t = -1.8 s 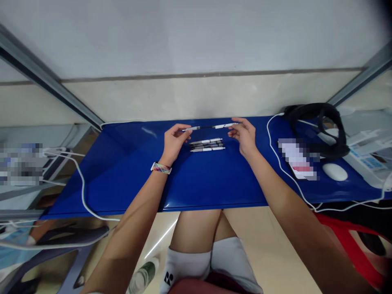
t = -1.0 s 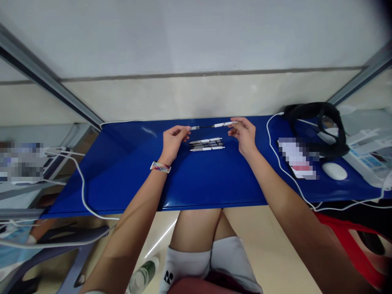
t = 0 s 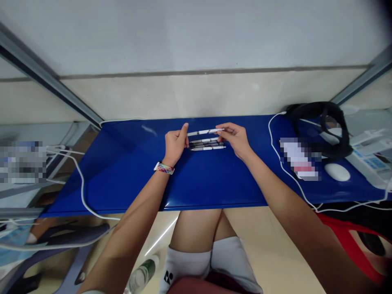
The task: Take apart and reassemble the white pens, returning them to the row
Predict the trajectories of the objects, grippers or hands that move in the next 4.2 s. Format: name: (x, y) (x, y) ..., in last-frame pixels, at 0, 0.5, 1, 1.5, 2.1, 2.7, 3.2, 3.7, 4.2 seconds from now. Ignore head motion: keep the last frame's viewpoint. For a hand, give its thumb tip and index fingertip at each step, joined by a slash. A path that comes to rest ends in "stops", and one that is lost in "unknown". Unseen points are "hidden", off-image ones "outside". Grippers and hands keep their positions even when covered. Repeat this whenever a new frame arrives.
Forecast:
left hand: (188, 123)/(189, 145) (197, 129)/(191, 128) (199, 132)/(189, 124) (195, 129)/(194, 125) (197, 132)/(195, 127) (200, 134)/(197, 133) stops
right hand: (217, 131)/(217, 128) (219, 128)/(219, 128) (219, 128)/(218, 128) (219, 128)/(219, 127) (219, 128)/(219, 128) (221, 128)/(221, 128) (229, 122)/(223, 120) (227, 122)/(224, 121) (229, 122)/(227, 121)

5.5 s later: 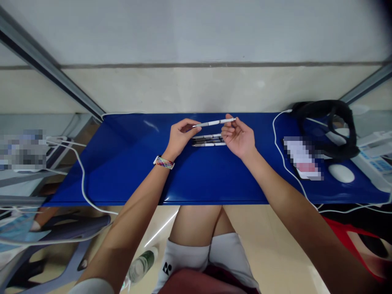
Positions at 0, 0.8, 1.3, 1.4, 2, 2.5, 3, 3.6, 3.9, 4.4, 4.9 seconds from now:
white pen with grey grip: (214, 123) (213, 123) (213, 123) (213, 123) (210, 125) (208, 132) (209, 133) (209, 135) (209, 141) (210, 145) (210, 145)
white pen with grey grip: (209, 145) (209, 145) (209, 145) (209, 145) (209, 145) (209, 145) (209, 145) (209, 146) (209, 153) (210, 157) (209, 162)
white pen with grey grip: (208, 136) (208, 136) (208, 136) (208, 136) (208, 136) (208, 136) (208, 136) (209, 138) (209, 145) (210, 149) (210, 149)
dark translucent pen: (209, 140) (209, 140) (209, 140) (209, 140) (209, 140) (209, 140) (209, 140) (209, 143) (209, 149) (209, 153) (209, 153)
left hand: (203, 128)/(200, 126) (203, 128)/(200, 125) (202, 128)/(200, 125) (203, 128)/(200, 126) (200, 127)/(199, 125) (196, 132)/(199, 132) (198, 130)/(201, 130) (193, 123)/(202, 125) (196, 132)/(203, 134) (201, 143)/(205, 143) (200, 144)/(208, 145)
right hand: (233, 116)/(229, 115) (232, 117)/(230, 117) (232, 117)/(230, 118) (232, 117)/(230, 118) (224, 123)/(224, 123) (221, 131)/(217, 132) (223, 127)/(218, 128) (223, 125)/(214, 124) (222, 134)/(215, 132) (215, 157)/(212, 157) (216, 163)/(212, 165)

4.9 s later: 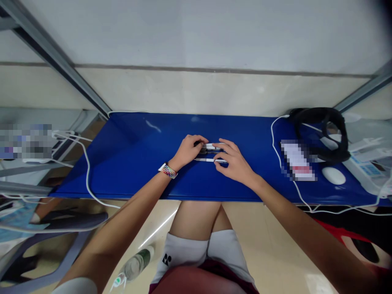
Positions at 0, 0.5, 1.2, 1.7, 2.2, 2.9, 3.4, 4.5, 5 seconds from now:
white pen with grey grip: (210, 160) (214, 144) (210, 127) (212, 127) (211, 128) (212, 126) (212, 126) (214, 122) (215, 122)
left hand: (202, 144)/(209, 145) (198, 127)/(204, 134) (201, 130)/(200, 129) (202, 128)/(201, 129) (204, 130)/(201, 124) (204, 130)/(201, 126) (197, 121)/(195, 134) (195, 124)/(194, 123) (194, 122)/(194, 123)
right hand: (216, 162)/(213, 163) (221, 146)/(218, 147) (222, 129)/(220, 125) (222, 129)/(222, 126) (223, 129)/(223, 126) (223, 127)/(223, 125) (224, 126)/(224, 124) (236, 123)/(236, 120) (237, 123)/(236, 121)

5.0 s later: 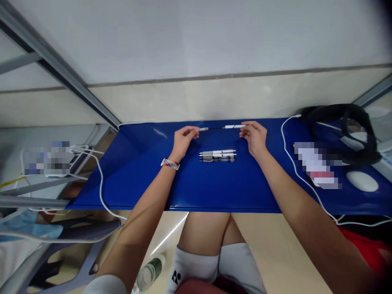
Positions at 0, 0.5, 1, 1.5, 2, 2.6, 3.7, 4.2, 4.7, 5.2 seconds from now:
left hand: (199, 129)/(199, 130) (198, 127)/(197, 132) (199, 126)/(198, 133) (204, 128)/(203, 139) (196, 123)/(196, 139) (203, 126)/(196, 142) (200, 128)/(199, 128) (201, 128)/(203, 129) stops
right hand: (243, 127)/(243, 124) (244, 127)/(243, 125) (244, 127)/(243, 124) (230, 129)/(231, 127) (225, 132)/(225, 130) (227, 130)/(227, 128) (227, 131)/(227, 128) (227, 130)/(227, 128) (232, 126)/(228, 124) (235, 123)/(231, 122)

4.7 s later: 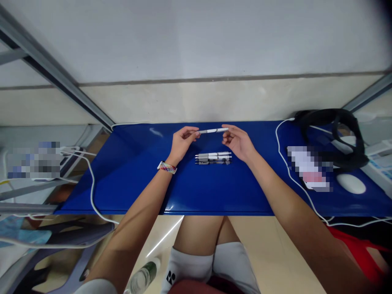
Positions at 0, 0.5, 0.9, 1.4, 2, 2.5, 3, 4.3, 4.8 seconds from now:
white pen with grey grip: (211, 131) (212, 129) (212, 129) (214, 128) (214, 129) (214, 129) (215, 129) (214, 150) (214, 151)
left hand: (200, 133)/(199, 130) (200, 131)/(198, 129) (199, 132)/(197, 129) (201, 133)/(199, 130) (201, 134)/(198, 131) (201, 133)/(198, 131) (202, 134)/(199, 132) (202, 151)/(204, 151) (205, 148)/(206, 150)
right hand: (228, 129)/(224, 127) (231, 126)/(227, 125) (231, 126)/(226, 126) (233, 124)/(226, 124) (233, 124)/(228, 125) (233, 124)/(227, 126) (234, 124)/(229, 124) (225, 149)/(221, 150) (223, 148)/(221, 149)

